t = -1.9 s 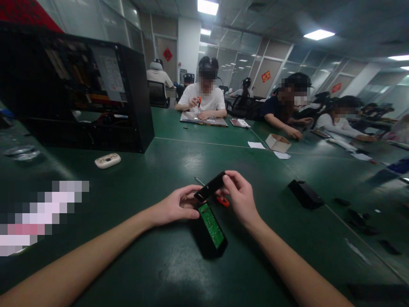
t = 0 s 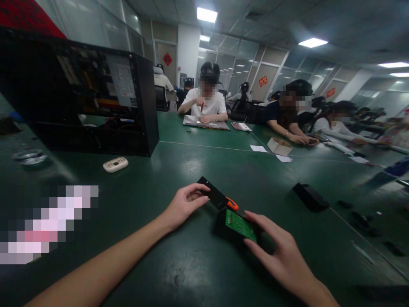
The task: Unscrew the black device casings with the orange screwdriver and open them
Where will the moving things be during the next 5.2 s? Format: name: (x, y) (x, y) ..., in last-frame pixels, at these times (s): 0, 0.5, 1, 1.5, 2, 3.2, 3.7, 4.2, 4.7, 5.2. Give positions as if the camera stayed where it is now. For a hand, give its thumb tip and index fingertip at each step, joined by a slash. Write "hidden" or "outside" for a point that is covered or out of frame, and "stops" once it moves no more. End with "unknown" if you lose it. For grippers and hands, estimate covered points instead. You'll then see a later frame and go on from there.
black casing with green circuit board: (238, 228) (355, 241) stops
flat black casing lid: (212, 194) (207, 212) (221, 219) (220, 213) (380, 238) (349, 233) (348, 235) (357, 240) (355, 232) (352, 229)
left hand: (209, 199)/(208, 190) (213, 202)/(209, 183) (221, 212)/(221, 207) (213, 209)/(218, 210) (212, 208)/(215, 208) (211, 210)/(216, 214) (211, 213)/(217, 215) (211, 214)/(217, 217) (212, 212)/(218, 213) (210, 211)/(217, 213)
right hand: (249, 238)/(246, 212) (354, 245)/(364, 245) (231, 203)/(227, 188) (221, 209)/(220, 212) (361, 230)/(358, 225) (342, 234)/(342, 222) (339, 235)/(339, 222) (358, 243)/(357, 238) (331, 214)/(329, 220) (329, 214)/(328, 217)

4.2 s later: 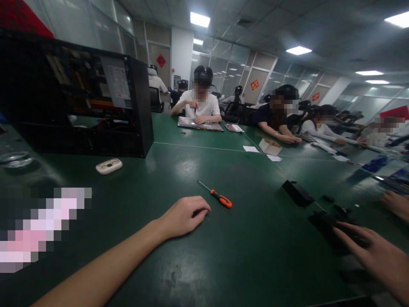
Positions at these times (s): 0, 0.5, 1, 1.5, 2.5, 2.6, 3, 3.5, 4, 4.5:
orange and black screwdriver: (215, 194) (215, 194) (215, 194) (215, 194) (215, 194) (215, 194) (215, 194) (215, 194) (214, 195) (232, 181)
flat black casing lid: (334, 227) (331, 219) (328, 216) (330, 221) (334, 225) (341, 222) stops
black casing with green circuit board: (297, 194) (297, 194) (297, 194) (297, 194) (297, 194) (297, 194) (297, 193) (205, 214) stops
flat black casing lid: (300, 190) (300, 190) (300, 190) (300, 190) (300, 190) (300, 190) (299, 187) (206, 210) stops
left hand: (207, 211)/(212, 214) (207, 209)/(213, 210) (205, 208)/(211, 210) (205, 210)/(211, 212) (204, 211)/(210, 214) (204, 211)/(210, 214) (205, 205)/(209, 208) (203, 199)/(208, 188) (209, 218)/(215, 207) (209, 220)/(216, 207)
right hand: (338, 232)/(337, 228) (314, 207)/(314, 213) (313, 207)/(312, 210) (323, 227)/(323, 220) (319, 211)/(317, 212) (319, 211)/(316, 212) (295, 191)/(302, 191) (209, 224)/(207, 212) (221, 199)/(216, 194) (224, 174)/(230, 176)

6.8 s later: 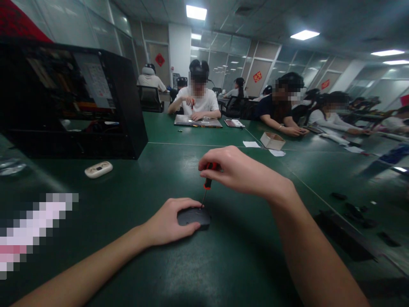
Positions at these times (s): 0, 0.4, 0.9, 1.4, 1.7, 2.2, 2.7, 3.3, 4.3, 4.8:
orange and black screwdriver: (208, 184) (209, 185) (203, 191) (193, 204) (192, 205) (189, 208) (186, 216) (213, 206) (232, 205) (219, 209)
left hand: (199, 224)/(204, 207) (199, 224)/(204, 208) (191, 229)/(201, 211) (190, 229)/(196, 216) (193, 227)/(198, 214) (192, 229)/(196, 215) (197, 223)/(200, 211) (197, 224)/(200, 211) (196, 223)/(200, 207) (196, 220)/(199, 204)
right hand: (202, 174)/(202, 174) (207, 178)/(198, 178) (203, 191)/(196, 193) (193, 201)/(192, 207) (193, 201)/(192, 207) (185, 203)/(181, 209) (190, 218)/(167, 220) (196, 207)/(212, 203) (229, 192)/(239, 204) (212, 200)/(220, 214)

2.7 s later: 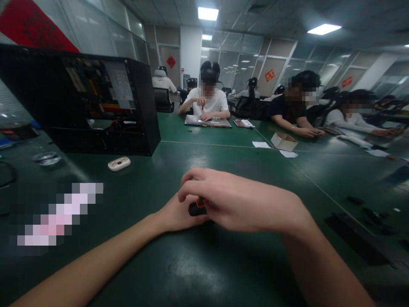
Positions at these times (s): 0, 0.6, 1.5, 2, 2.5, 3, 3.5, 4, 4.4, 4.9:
orange and black screwdriver: (201, 203) (224, 198) (240, 201) (227, 205) (229, 204) (228, 197) (228, 196) (233, 194) (236, 193) (237, 188)
black casing with green circuit board: (201, 212) (201, 212) (201, 212) (202, 210) (203, 213) (201, 207) (204, 201) (223, 205) (210, 186) (213, 194)
flat black casing lid: (199, 209) (201, 207) (202, 208) (202, 205) (201, 203) (196, 194) (200, 187) (217, 185) (212, 170) (212, 176)
left hand: (207, 216)/(210, 206) (207, 216)/(210, 205) (206, 216)/(210, 202) (206, 213)/(209, 199) (204, 209)/(206, 197) (199, 198)/(202, 189) (193, 200)/(197, 179) (177, 175)/(193, 176) stops
right hand: (204, 206)/(184, 206) (208, 199)/(223, 197) (238, 189)/(247, 201) (222, 196)/(228, 210) (223, 192)/(230, 210) (227, 186)/(232, 205) (231, 186)/(231, 204) (240, 180)/(235, 201) (234, 179)/(234, 204) unknown

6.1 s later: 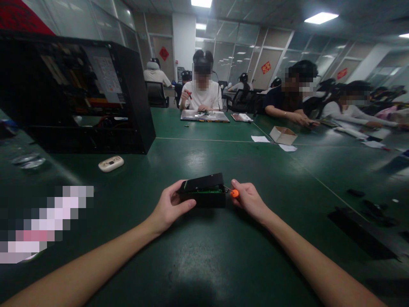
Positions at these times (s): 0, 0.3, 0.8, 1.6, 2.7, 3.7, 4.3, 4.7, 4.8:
orange and black screwdriver: (235, 194) (242, 175) (230, 188) (239, 181) hidden (213, 202) stops
black casing with green circuit board: (203, 197) (203, 195) (208, 197) (209, 198) (216, 211) (287, 155) (305, 179) (309, 183) (309, 183)
flat black casing lid: (203, 182) (204, 187) (209, 191) (216, 191) (202, 185) (198, 185) (199, 190) (200, 195) (217, 186)
left hand: (196, 200)/(197, 186) (199, 200)/(198, 185) (203, 205)/(201, 187) (204, 208)/(203, 190) (207, 224)/(209, 200) (202, 197)/(204, 189) (201, 200)/(201, 203) (203, 207)/(207, 212) (204, 207)/(208, 213)
right hand: (232, 178)/(236, 201) (244, 174)/(236, 182) (223, 202)/(217, 184) (232, 183)/(226, 188) (217, 203)/(210, 194) (284, 162)/(289, 152) (287, 169)/(296, 163) (202, 201)/(191, 194) (220, 185)/(210, 174)

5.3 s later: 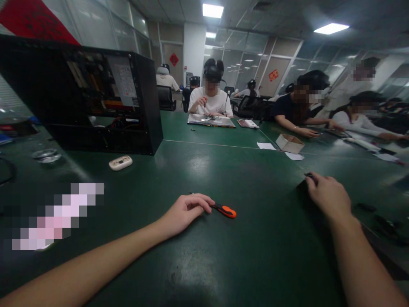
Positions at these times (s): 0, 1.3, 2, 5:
flat black casing lid: (311, 178) (325, 184) (313, 185) (342, 199)
left hand: (207, 207)/(211, 215) (207, 209)/(210, 218) (207, 210)/(211, 218) (133, 199)/(125, 178)
right hand: (308, 176)/(311, 173) (313, 183)/(317, 185) (313, 180)/(311, 183) unknown

